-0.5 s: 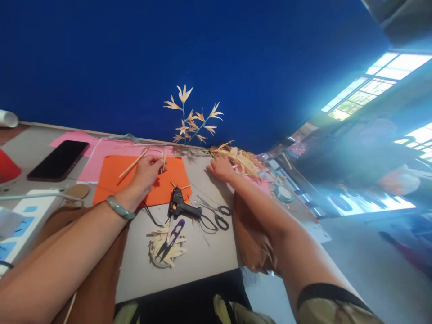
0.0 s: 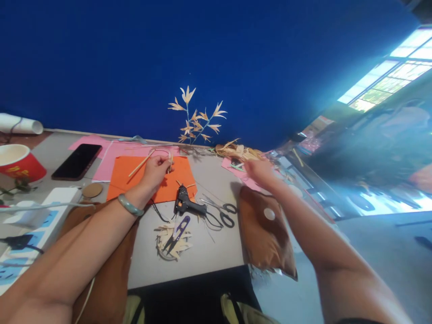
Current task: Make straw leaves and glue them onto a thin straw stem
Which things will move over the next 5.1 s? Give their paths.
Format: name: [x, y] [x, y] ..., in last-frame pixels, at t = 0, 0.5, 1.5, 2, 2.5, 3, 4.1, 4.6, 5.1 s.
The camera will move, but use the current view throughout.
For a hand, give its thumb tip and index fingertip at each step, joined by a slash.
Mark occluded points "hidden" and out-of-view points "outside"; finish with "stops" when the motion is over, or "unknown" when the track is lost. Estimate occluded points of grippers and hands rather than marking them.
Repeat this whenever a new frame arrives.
black hot glue gun: [186, 202] [186, 202] [188, 168] [192, 165] stops
thin straw stem with leaves: [170, 162] [177, 164] [181, 154] [171, 166] [171, 171] [174, 176] [172, 175] [187, 177] [180, 180]
left hand: [172, 161]/[171, 163] [178, 169]/[177, 169] [181, 157]/[180, 159] [167, 169]/[168, 170] [167, 173]/[168, 175] [173, 176]/[169, 176] [168, 175]/[169, 174] [187, 173]/[184, 175] [180, 178]/[177, 181]
right hand: [245, 163]/[245, 170] [307, 185]/[306, 195] [192, 175]/[196, 172] [197, 172]/[200, 169] [197, 165]/[199, 165] [197, 156]/[197, 157] [195, 177]/[196, 177] [191, 181]/[193, 179] [197, 200]/[195, 202]

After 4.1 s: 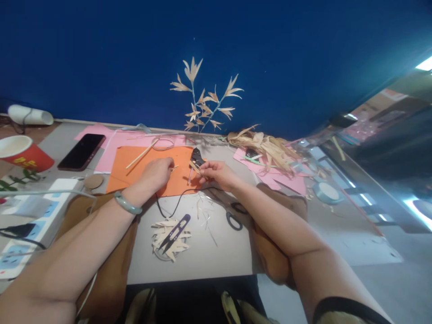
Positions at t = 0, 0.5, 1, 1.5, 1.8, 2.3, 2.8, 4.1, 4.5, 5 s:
thin straw stem with leaves: [175, 167] [190, 171] [182, 174] [182, 174] [181, 173] [180, 172] [184, 174] [180, 175] [176, 172] [178, 172]
short pale straw strip: hidden [198, 208] [194, 201] [190, 199] [197, 171] [196, 170] [194, 170] [187, 184] hidden hidden
left hand: [170, 167]/[173, 167] [189, 167]/[187, 169] [182, 172]/[179, 175] [181, 173]/[179, 176] [181, 170]/[177, 176] [178, 177]/[176, 174] [183, 175]/[184, 171] [176, 181]/[177, 176] [165, 171]/[169, 170] [173, 172]/[169, 170]
right hand: [198, 172]/[201, 171] [193, 177]/[197, 174] [199, 199]/[197, 200] [197, 193]/[198, 194] [197, 172]/[202, 176] [197, 171]/[202, 174] [196, 170]/[201, 174] [190, 178]/[186, 177] [202, 176]/[199, 177] [217, 185]/[215, 188]

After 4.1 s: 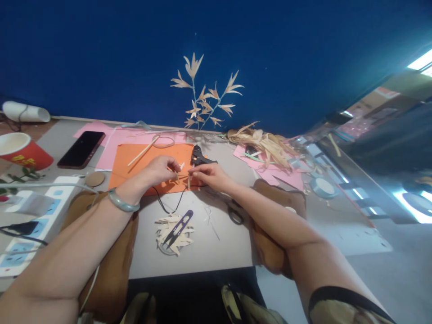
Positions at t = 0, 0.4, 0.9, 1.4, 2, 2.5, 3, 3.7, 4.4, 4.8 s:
thin straw stem with leaves: [182, 172] [178, 169] [180, 169] [179, 163] [182, 173] [181, 169] [182, 173] [182, 173] [182, 166] [183, 167]
left hand: [178, 178]/[179, 173] [166, 168]/[171, 167] [175, 169]/[171, 167] [171, 151]/[171, 152] [181, 175]/[181, 177] [179, 171]/[176, 174] [183, 176]/[176, 180] [181, 171]/[175, 176] [173, 177]/[175, 167] [182, 163]/[183, 156]
right hand: [192, 174]/[188, 174] [204, 173]/[201, 173] [219, 181]/[216, 184] [245, 180]/[243, 182] [290, 162]/[285, 162] [284, 159]/[281, 160] [303, 146]/[302, 144] [234, 143]/[237, 142] [244, 141]/[247, 138] [226, 146]/[228, 136]

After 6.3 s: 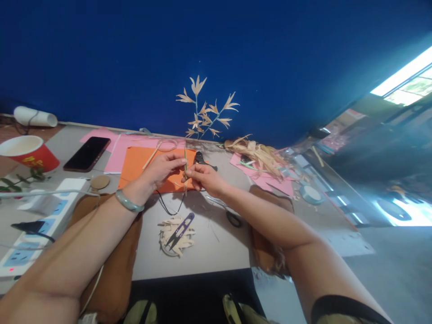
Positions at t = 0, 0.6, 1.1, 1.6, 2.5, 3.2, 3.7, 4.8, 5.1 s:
black-handled scissors: [228, 212] [228, 212] [228, 212] [229, 210] [230, 213] [230, 213] [230, 213] [229, 207] [238, 205]
greenish straw strip: [186, 166] [187, 171] [186, 172] [186, 174] [188, 165] [188, 162] [186, 166] [188, 175] [189, 175]
left hand: [189, 161]/[184, 163] [189, 167]/[185, 168] [192, 168]/[186, 167] [190, 169]/[186, 165] [195, 171]/[188, 168] [196, 167]/[189, 170] [190, 162]/[184, 163] [192, 172]/[188, 173] [193, 173]/[192, 172]
right hand: [185, 172]/[186, 176] [186, 176]/[184, 182] [200, 184]/[199, 184] [239, 211]/[240, 210] [183, 177]/[195, 180] [191, 167]/[193, 176] [187, 172]/[189, 176] [238, 213]/[239, 211] [248, 210]/[245, 207]

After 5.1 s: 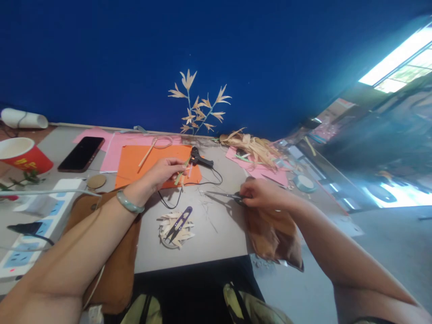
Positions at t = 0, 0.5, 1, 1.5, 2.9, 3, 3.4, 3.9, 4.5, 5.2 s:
black-handled scissors: [234, 196] [215, 181] [208, 181] [207, 183] [218, 171] [217, 168] [214, 175] stops
greenish straw strip: [185, 169] [187, 170] [186, 176] [185, 177] [177, 164] [177, 163] [178, 163] [178, 164] [176, 169] [180, 172]
left hand: [189, 168]/[188, 167] [192, 170]/[190, 169] [193, 175]/[192, 173] [193, 176]/[193, 175] unknown
right hand: [244, 200]/[242, 198] [210, 189]/[217, 186] [205, 188]/[211, 186] [205, 190]/[212, 189] [231, 166]/[230, 168] [227, 166]/[226, 167] [187, 162]/[187, 161] [184, 161]/[185, 161] [180, 162]/[182, 162] unknown

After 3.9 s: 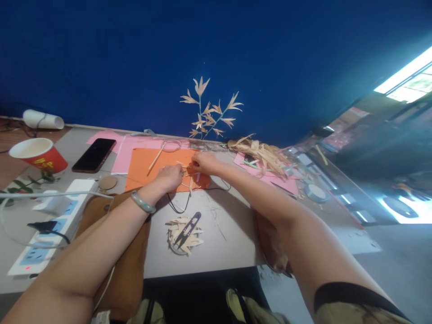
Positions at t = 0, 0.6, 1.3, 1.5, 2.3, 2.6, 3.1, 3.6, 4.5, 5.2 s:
greenish straw strip: [186, 168] [184, 173] [188, 176] [187, 176] [190, 180] [190, 180] [190, 180] [190, 180] [196, 171] [206, 164]
left hand: [182, 172]/[181, 174] [182, 176]/[181, 177] [181, 170]/[184, 171] [182, 167]/[185, 169] [187, 177]/[186, 181] [187, 177]/[187, 182] [187, 179]/[188, 182] [188, 178]/[187, 180] [202, 171]/[193, 166] [186, 173]/[187, 169]

